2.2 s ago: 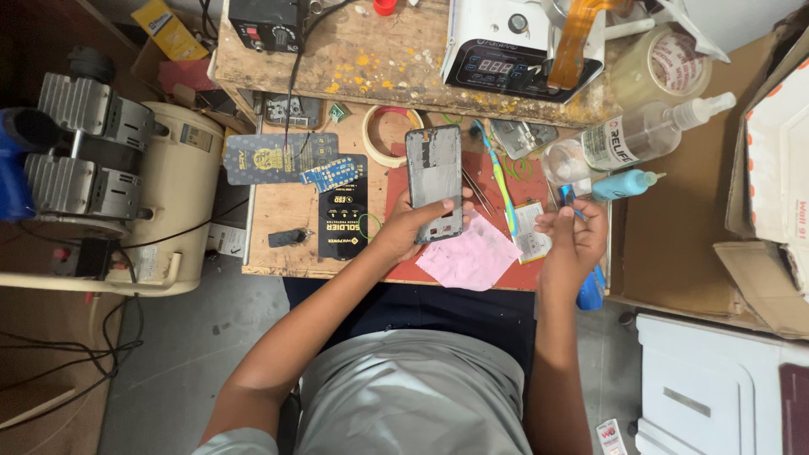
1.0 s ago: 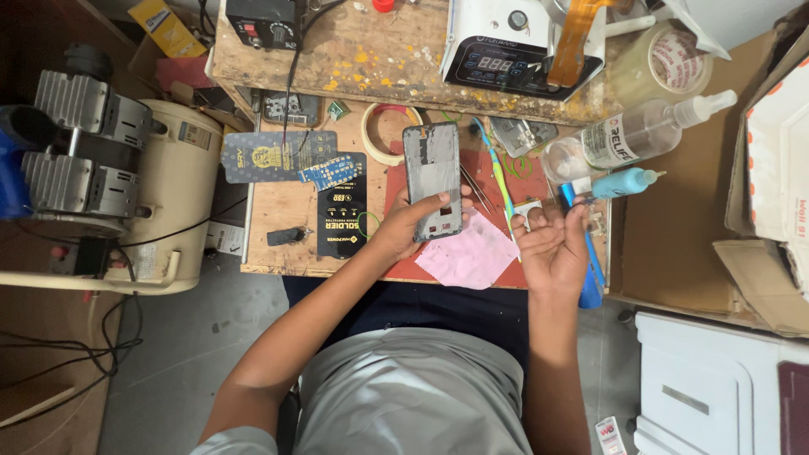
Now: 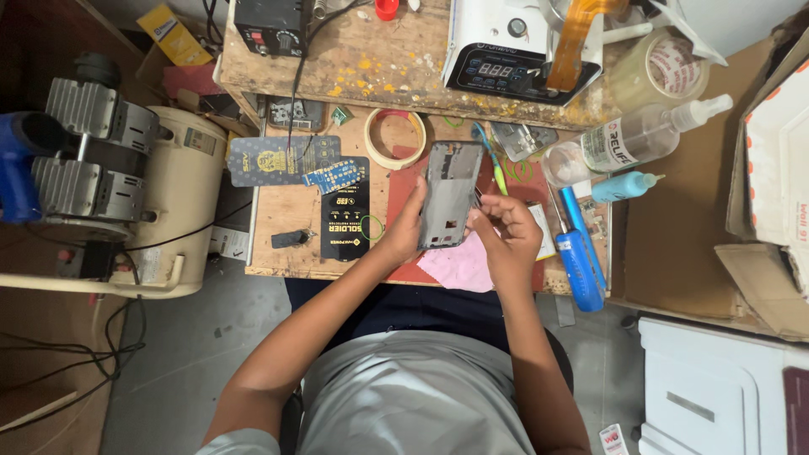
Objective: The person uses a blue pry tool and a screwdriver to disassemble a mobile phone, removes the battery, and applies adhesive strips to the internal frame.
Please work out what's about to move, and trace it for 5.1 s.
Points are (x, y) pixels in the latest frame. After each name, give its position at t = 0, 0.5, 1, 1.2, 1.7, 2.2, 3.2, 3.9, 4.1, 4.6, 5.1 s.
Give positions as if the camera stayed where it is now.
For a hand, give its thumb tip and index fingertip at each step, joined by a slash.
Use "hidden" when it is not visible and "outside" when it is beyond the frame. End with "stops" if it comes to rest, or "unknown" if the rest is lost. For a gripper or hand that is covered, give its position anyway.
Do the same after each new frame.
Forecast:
small metal scraper blade: (485, 212) (497, 203) (451, 195) (444, 193) (448, 193) (443, 192) (446, 188) (448, 183) (450, 185) (449, 176) (451, 187)
right hand: (474, 215)/(482, 201) (498, 206)/(504, 202) (449, 200)/(453, 206) (443, 199)/(447, 204) (444, 198)/(449, 208) (441, 195)/(447, 213) (443, 196)/(445, 204) (447, 187)/(450, 195) (449, 193)/(453, 201) (450, 187)/(452, 196) (450, 193)/(455, 204)

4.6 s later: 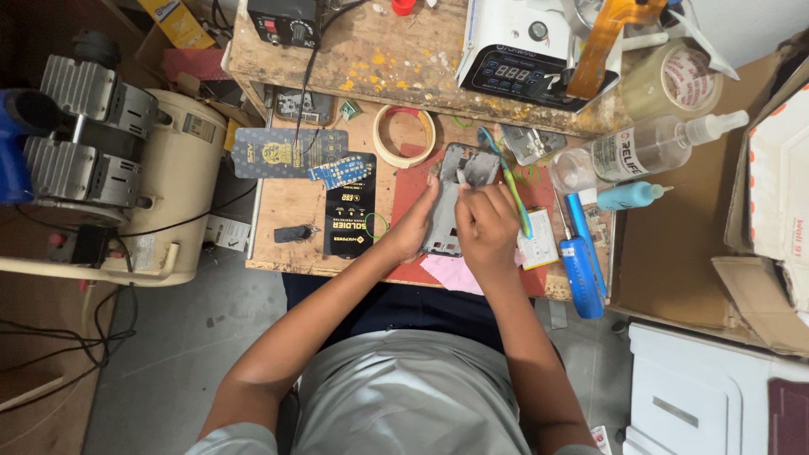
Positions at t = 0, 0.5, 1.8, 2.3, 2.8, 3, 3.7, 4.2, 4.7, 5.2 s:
small metal scraper blade: (461, 178) (462, 189) (482, 190) (484, 189) (467, 188) (476, 188) (486, 181) (458, 201) (450, 209) (470, 198)
left hand: (430, 178)/(469, 185) (428, 174)/(470, 185) (443, 188)/(476, 213) (443, 190)/(476, 214) (441, 192)/(470, 210) (442, 194)/(471, 209) (439, 196)/(469, 211) (432, 185)/(471, 197) stops
right hand: (461, 189)/(464, 198) (461, 195)/(466, 207) (481, 194)/(491, 212) (480, 193)/(490, 207) (469, 196)/(477, 211) (472, 192)/(474, 205) (485, 184)/(486, 197) (461, 205)/(466, 217) (449, 215)/(454, 223) (470, 206)/(474, 210)

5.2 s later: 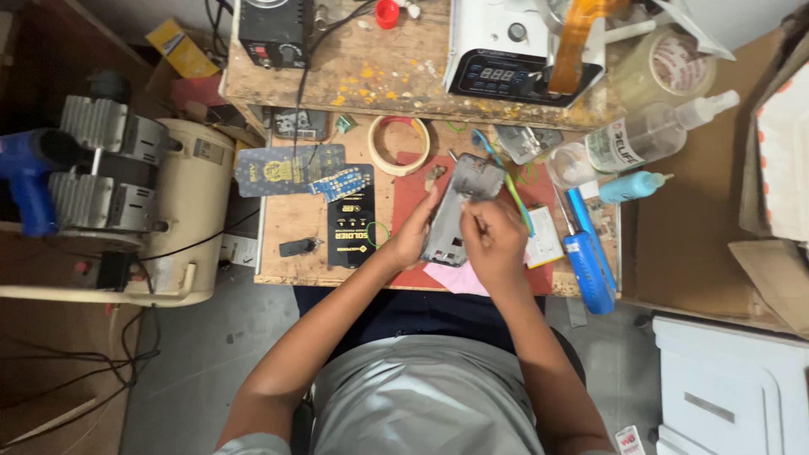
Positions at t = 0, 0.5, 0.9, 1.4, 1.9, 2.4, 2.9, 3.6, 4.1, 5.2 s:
small metal scraper blade: (464, 200) (461, 213) (449, 230) (438, 247) (457, 211) (423, 259) (423, 258) (436, 268) (459, 264) (475, 248)
left hand: (431, 191)/(469, 197) (441, 202)/(474, 213) (438, 200)/(470, 206) (437, 200)/(469, 204) (439, 205)/(471, 215) (440, 201)/(471, 206) (443, 192)/(478, 214) (443, 192)/(480, 217) (439, 190)/(482, 211) (452, 198)/(483, 221)
right hand: (465, 208)/(469, 212) (456, 221)/(461, 219) (446, 232)/(451, 229) (439, 247)/(446, 246) (456, 231)/(457, 232) (428, 265)/(435, 263) (434, 268)/(430, 258) (451, 278)/(446, 270) (471, 275)/(465, 269) (479, 254)/(483, 248)

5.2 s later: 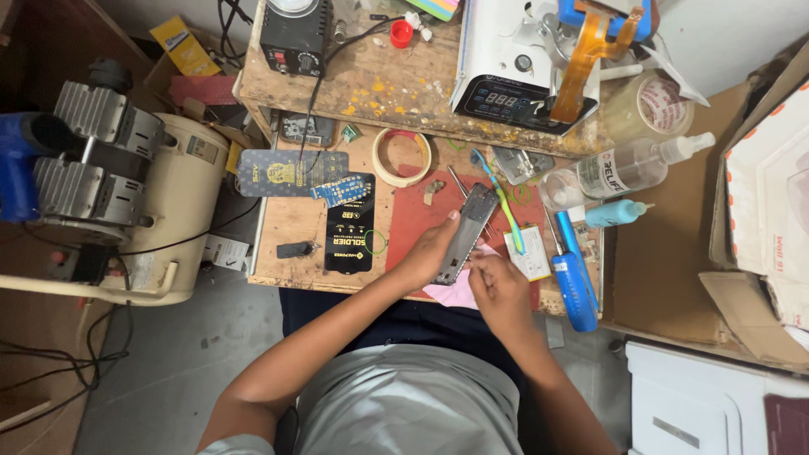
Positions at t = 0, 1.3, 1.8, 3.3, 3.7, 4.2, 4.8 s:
grey phone frame: (466, 234) (477, 237) (474, 237) (471, 240) (472, 241) (462, 242) (457, 248)
small metal scraper blade: (470, 263) (473, 262) (461, 280) (484, 244) (509, 208) (481, 235) (484, 237)
left hand: (451, 214)/(478, 238) (463, 228)/(474, 246) (461, 225)/(472, 243) (463, 228)/(477, 246) (464, 228)/(475, 247) (457, 218)/(480, 234) (444, 214)/(477, 242)
right hand: (474, 269)/(478, 263) (479, 269)/(480, 268) (466, 286)/(468, 285) (487, 248)/(495, 254) (510, 210)/(513, 211) (483, 239)/(490, 240) (489, 242)/(490, 237)

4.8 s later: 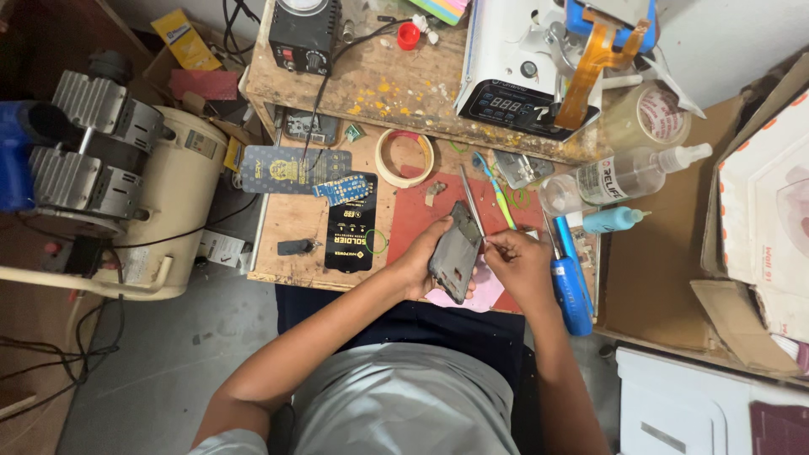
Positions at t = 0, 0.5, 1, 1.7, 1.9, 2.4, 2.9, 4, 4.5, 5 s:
small metal scraper blade: (484, 241) (483, 239) (482, 241) (488, 231) (473, 222) (460, 210) (469, 217) (465, 226) (467, 228) (443, 256)
left hand: (446, 217)/(477, 246) (451, 225)/(472, 235) (454, 229)/(468, 226) (448, 219)/(466, 238) (444, 216)/(467, 232) (444, 216)/(466, 239) (444, 214)/(467, 247) (446, 212)/(469, 248) (446, 222)/(465, 236) (448, 223)/(466, 245)
right hand: (489, 247)/(490, 242) (486, 241)/(492, 240) (486, 248)/(487, 244) (492, 235)/(492, 236) (478, 223)/(479, 226) (469, 213)/(467, 215) (474, 218)/(474, 220) (468, 229)/(469, 230) (469, 236)/(468, 237) (448, 262)/(448, 261)

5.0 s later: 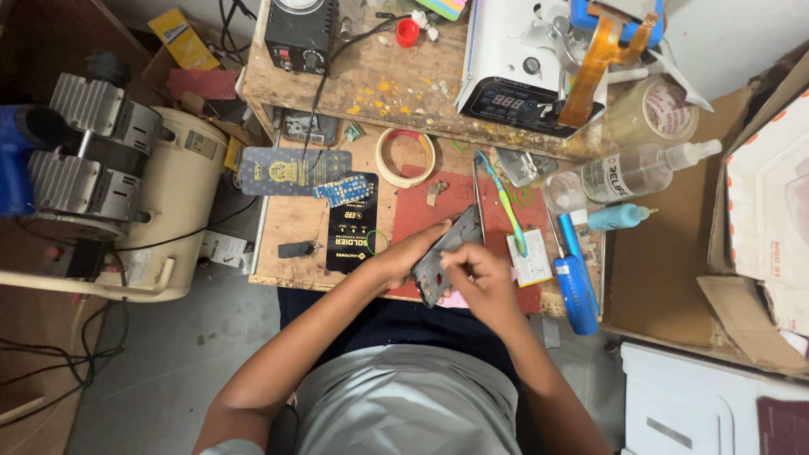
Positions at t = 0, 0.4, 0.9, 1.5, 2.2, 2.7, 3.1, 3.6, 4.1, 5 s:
small metal scraper blade: (444, 255) (454, 243) (434, 274) (439, 256) (464, 220) (456, 232) (458, 230) (431, 258) (441, 242) (421, 288)
left hand: (449, 222)/(467, 243) (447, 222)/(465, 241) (453, 224)/(473, 220) (443, 220)/(463, 223) (442, 217)/(469, 246) (445, 217)/(467, 250) (446, 218)/(466, 251) (443, 219)/(462, 241) (439, 223)/(458, 244) (445, 229)/(463, 225)
right hand: (448, 261)/(449, 260) (453, 259)/(452, 260) (437, 279)/(439, 279) (444, 259)/(442, 260) (471, 224)/(467, 225) (462, 238)/(458, 236) (464, 236)/(462, 233) (434, 261)/(433, 263) (442, 254)/(438, 258) (429, 297)/(435, 293)

